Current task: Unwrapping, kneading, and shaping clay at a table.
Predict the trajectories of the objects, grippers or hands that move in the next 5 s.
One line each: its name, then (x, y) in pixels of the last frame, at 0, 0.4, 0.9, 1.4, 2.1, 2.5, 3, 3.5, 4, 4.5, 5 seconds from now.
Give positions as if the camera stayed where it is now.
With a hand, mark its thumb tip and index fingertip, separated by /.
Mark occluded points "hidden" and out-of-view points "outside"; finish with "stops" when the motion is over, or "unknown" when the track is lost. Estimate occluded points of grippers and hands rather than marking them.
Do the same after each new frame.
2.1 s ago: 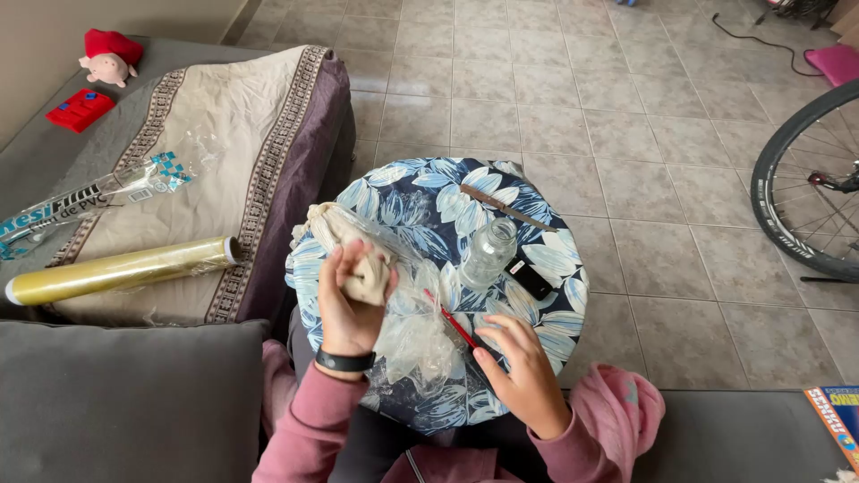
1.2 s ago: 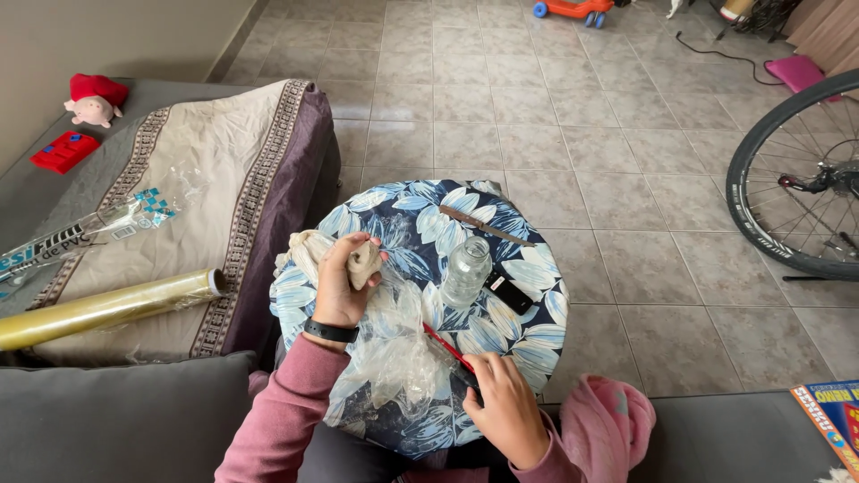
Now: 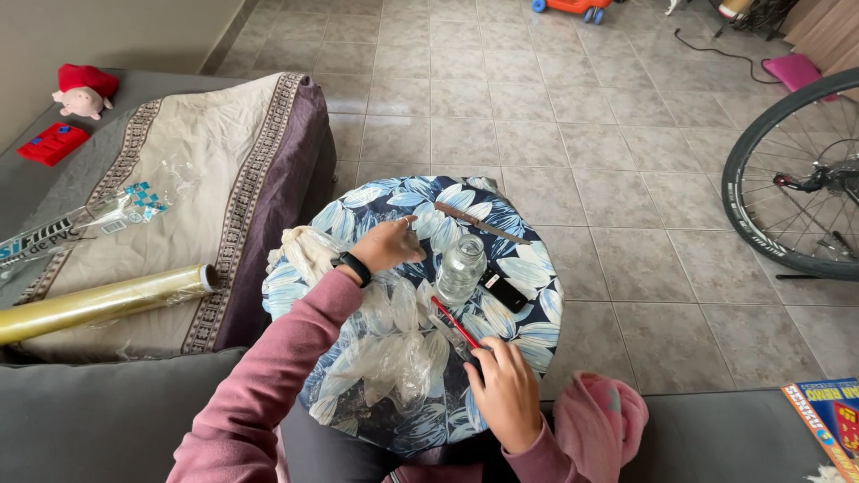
plastic-wrapped clay block: (311, 255) (311, 255) (321, 269) (321, 276) (309, 342) (315, 362) (320, 347) (318, 341) (317, 342) (319, 341) (316, 349)
black-handled knife: (463, 350) (482, 354) (525, 359) (519, 357) (435, 344) (386, 363) (380, 342) stops
left hand: (419, 260)/(412, 215) (381, 249)/(382, 222) (277, 281)/(320, 231) (306, 277)/(343, 255) (321, 357)/(317, 312) (352, 384)/(322, 342) (354, 379)/(326, 334) (351, 377)/(325, 334) (351, 377)/(325, 334) (352, 374)/(322, 337) (349, 374)/(314, 338)
right hand: (470, 364)/(474, 354) (487, 359)/(490, 348) (523, 370)/(519, 351) (518, 362)/(508, 349) (453, 386)/(447, 354) (408, 390)/(387, 351) (413, 372)/(383, 342) (428, 370)/(387, 337) (424, 373)/(386, 338) (416, 373)/(384, 339) (409, 381)/(377, 343)

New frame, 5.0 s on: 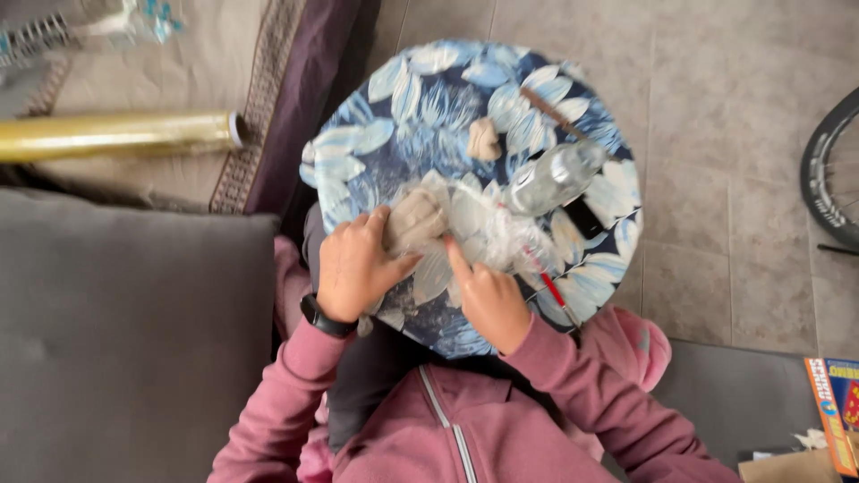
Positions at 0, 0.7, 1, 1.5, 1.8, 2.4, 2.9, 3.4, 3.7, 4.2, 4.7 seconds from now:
plastic-wrapped clay block: (403, 228) (416, 250) (413, 250) (406, 247) (407, 231) (437, 238) (488, 249) stops
slice of beige clay: hidden hidden (453, 213) (453, 218) (488, 210) (479, 239) (495, 217) (474, 145) (450, 97) (468, 143) (468, 143)
black-handled knife: (456, 236) (464, 245) (467, 248) (468, 248) (506, 242) (518, 250) (532, 235) (547, 219) (559, 212) (573, 186) (555, 204)
left hand: (416, 259)/(384, 214) (418, 273)/(390, 220) (412, 278)/(389, 219) (406, 281)/(380, 224) (402, 267)/(376, 212) (468, 263)/(485, 216) (502, 205)/(505, 200) (484, 134)/(481, 131) (450, 94)/(449, 80) (565, 218)/(566, 188) (554, 182)/(561, 191)
right hand: (468, 280)/(447, 235) (482, 265)/(461, 238) (491, 269)/(470, 242) (498, 280)/(476, 247) (526, 283)/(507, 247) (530, 283)/(519, 257) (549, 268)/(524, 244) (573, 256)/(541, 233) (580, 260)/(568, 229) (575, 249)/(573, 223) (556, 260)/(551, 236)

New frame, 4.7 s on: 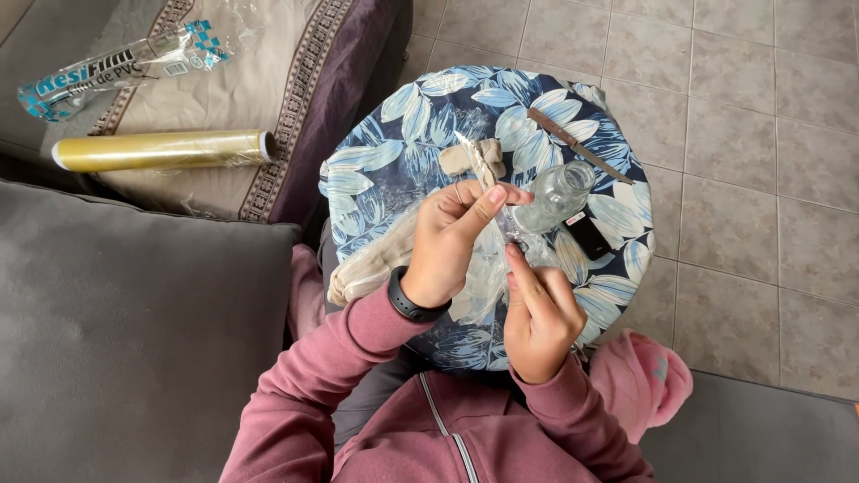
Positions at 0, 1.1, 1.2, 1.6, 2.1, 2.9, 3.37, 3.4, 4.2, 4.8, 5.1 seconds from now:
plastic-wrapped clay block: (377, 259) (377, 259) (377, 259) (377, 259) (377, 259) (295, 286) (234, 294) (237, 288) (439, 178) (407, 175) (422, 196)
black-handled knife: (501, 212) (523, 247) (534, 250) (548, 253) (547, 263) (468, 231) (453, 259) stops
left hand: (507, 192)/(517, 200) (454, 137)/(466, 144) (465, 128)/(464, 129) (471, 155)/(471, 145) (413, 269)/(385, 179) (323, 277)/(354, 243) (308, 239)/(335, 238) (312, 232)/(338, 233) (437, 177)/(418, 145) (435, 186)/(387, 133) (433, 211)/(390, 150)
right hand: (514, 266)/(507, 243) (534, 303)/(533, 279) (541, 308)/(545, 285) (553, 311)/(558, 285) (572, 308)/(567, 282) (485, 269)/(471, 242) (454, 306)/(466, 210) (453, 325)/(465, 206) (512, 205)/(505, 200) (391, 329)/(384, 325) (407, 231)/(461, 141)

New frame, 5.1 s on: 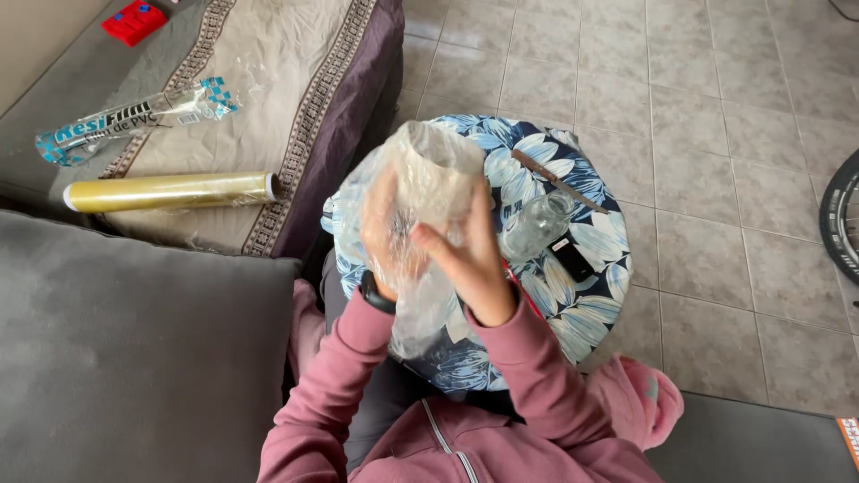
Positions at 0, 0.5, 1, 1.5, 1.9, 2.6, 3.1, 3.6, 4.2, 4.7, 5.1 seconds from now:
plastic-wrapped clay block: (432, 188) (473, 193) (465, 211) (466, 217) (458, 203) (430, 294) (418, 277) (374, 242) (389, 176) (393, 169) (389, 164)
lump of beige clay: (478, 186) (478, 186) (478, 186) (478, 186) (478, 186) (478, 186) (478, 186) (478, 186) (478, 186) (474, 173) (496, 131)
slice of beige clay: (452, 185) (452, 185) (452, 185) (452, 185) (452, 185) (452, 185) (452, 185) (452, 185) (452, 185) (453, 171) (480, 121)
left hand: (435, 217)/(395, 168) (403, 223)/(407, 187) (370, 199)/(379, 218) (409, 213)/(422, 229) (473, 281)/(424, 185) (411, 345)/(435, 280) (428, 319)/(417, 254) (404, 242)/(381, 207) (415, 170)/(389, 160) (397, 124)/(391, 123) (428, 143)/(416, 108)
right hand: (414, 232)/(457, 155) (466, 179)/(484, 162) (474, 171)/(472, 170) (513, 182)/(455, 184) (505, 183)/(458, 174) (445, 202)/(383, 222) (496, 197)/(413, 201) (539, 258)/(530, 216) (541, 130)/(538, 101) (464, 185)/(438, 164) (489, 118)/(471, 108)

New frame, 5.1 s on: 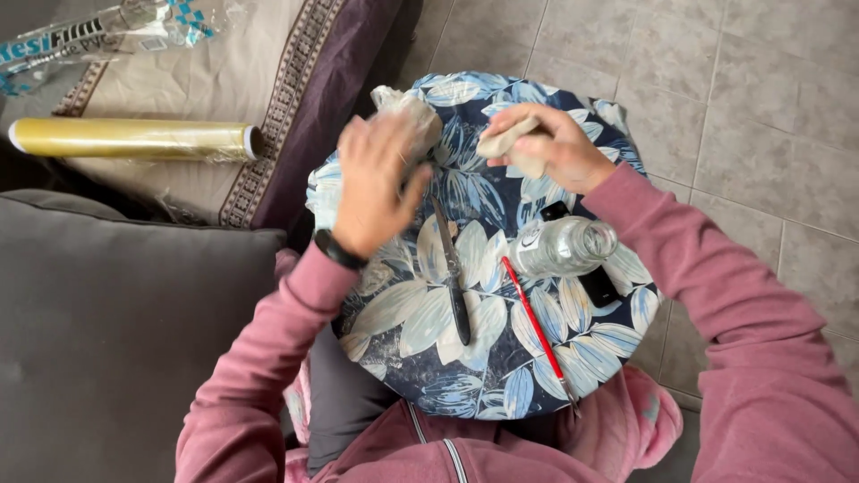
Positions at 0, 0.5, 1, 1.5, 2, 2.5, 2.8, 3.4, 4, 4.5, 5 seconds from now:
plastic-wrapped clay block: (403, 131) (403, 131) (403, 131) (403, 131) (403, 131) (389, 158) (386, 163) (369, 192) stops
lump of beige clay: (523, 148) (734, 214) (595, 439) (414, 421) (334, 431) (312, 391) (314, 378) (357, 415) (404, 416) hidden hidden
slice of beige clay: (505, 137) (745, 189) hidden hidden hidden hidden hidden hidden hidden hidden hidden
black-handled knife: (451, 271) (451, 271) (451, 271) (451, 271) (451, 271) (451, 271) (451, 271) (451, 271) (522, 392) (606, 258) (582, 251)
left hand: (431, 167)/(420, 119) (443, 247)/(456, 246) (417, 272)/(433, 263) (381, 356)/(426, 367) (302, 376)/(317, 408) (282, 343)/(298, 370) (284, 332)/(299, 358) (334, 361)/(346, 394) (440, 402)/(436, 385) (450, 449)/(454, 396) (449, 411)/(451, 381)
right hand: (516, 138)/(495, 116) (806, 192)/(758, 180) (654, 450)/(606, 420) (380, 447)/(394, 437) (383, 343)/(406, 315) (372, 281)/(380, 293) (335, 257)/(335, 257) (433, 372)/(469, 364) (591, 464)/(575, 471) (661, 312)/(647, 306) (638, 286)/(642, 287)

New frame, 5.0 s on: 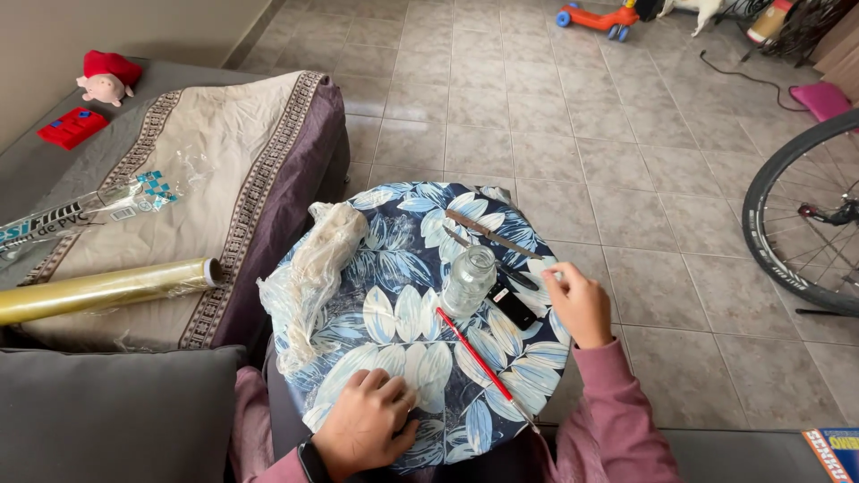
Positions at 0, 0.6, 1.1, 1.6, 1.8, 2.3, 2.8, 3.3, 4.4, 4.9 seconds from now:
lump of beige clay: hidden hidden hidden (418, 433) (427, 412) (366, 414) (381, 392) hidden hidden hidden
left hand: (415, 424)/(411, 395) (429, 393)/(409, 392) (479, 466)/(469, 386) (386, 479)/(366, 415) (331, 476)/(323, 409) (295, 462)/(301, 392) (295, 434)/(303, 382) (274, 427)/(260, 378) (332, 413)/(315, 371) (335, 412)/(316, 369)
right hand: (547, 276)/(551, 276) (561, 358)/(552, 362) (453, 389)/(408, 383) (427, 386)/(434, 409) (443, 374)/(440, 385) (330, 438)/(347, 361) (365, 384)/(379, 386) (368, 407)/(343, 395) (387, 448)/(376, 429) (372, 430)/(365, 423)

